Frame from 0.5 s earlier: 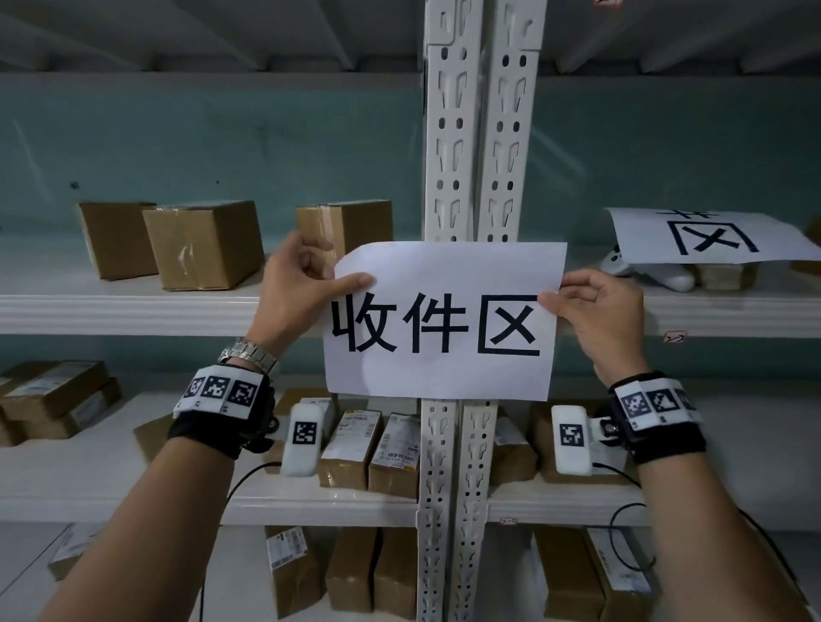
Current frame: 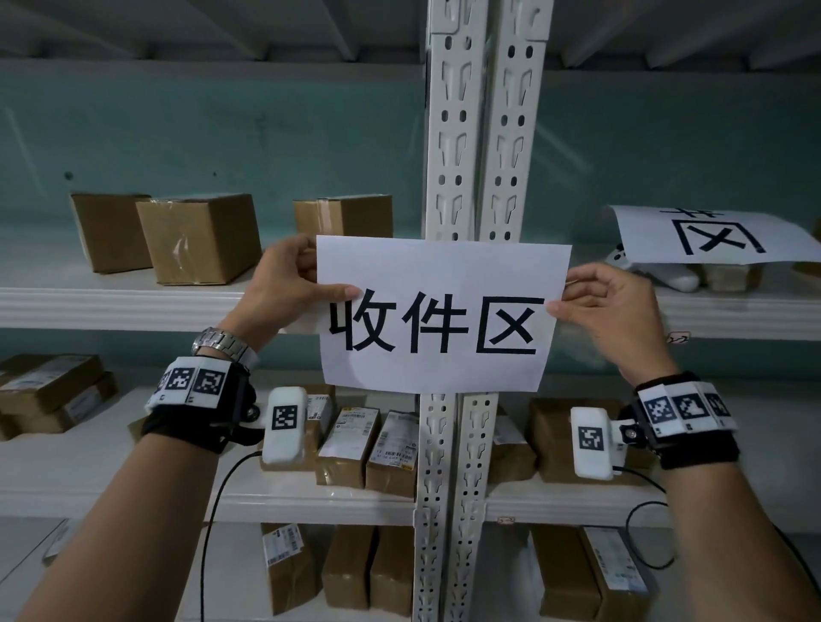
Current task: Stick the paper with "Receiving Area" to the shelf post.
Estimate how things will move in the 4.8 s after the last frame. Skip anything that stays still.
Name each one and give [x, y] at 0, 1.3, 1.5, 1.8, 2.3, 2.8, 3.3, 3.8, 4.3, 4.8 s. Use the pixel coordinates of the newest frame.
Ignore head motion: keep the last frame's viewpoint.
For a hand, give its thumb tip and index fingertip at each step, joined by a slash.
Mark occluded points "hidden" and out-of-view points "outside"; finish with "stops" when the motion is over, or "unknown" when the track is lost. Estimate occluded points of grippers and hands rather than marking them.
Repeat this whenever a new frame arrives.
left hand: [355, 292]/[341, 250] [355, 290]/[349, 255] [355, 292]/[349, 257] [354, 291]/[351, 259] [354, 292]/[351, 258] [355, 291]/[352, 257] [355, 300]/[351, 266] [355, 301]/[351, 266] [361, 293]/[352, 262] [337, 220]/[352, 269]
right hand: [547, 309]/[558, 283] [560, 315]/[577, 294] [567, 321]/[586, 301] [572, 320]/[594, 306] [578, 313]/[603, 308] [576, 310]/[601, 311] [615, 314]/[635, 317] [596, 314]/[619, 323] [589, 320]/[620, 328] [601, 314]/[617, 330]

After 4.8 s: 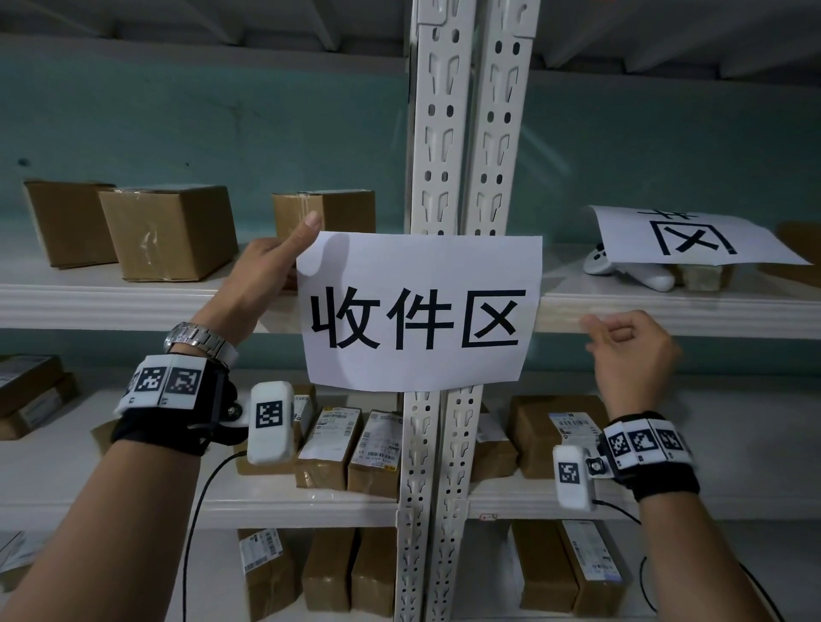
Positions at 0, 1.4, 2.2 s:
left hand: [319, 214]/[334, 266] [269, 203]/[332, 249] [281, 205]/[334, 251]
right hand: [583, 313]/[598, 329] [589, 308]/[590, 330] [604, 320]/[590, 332]

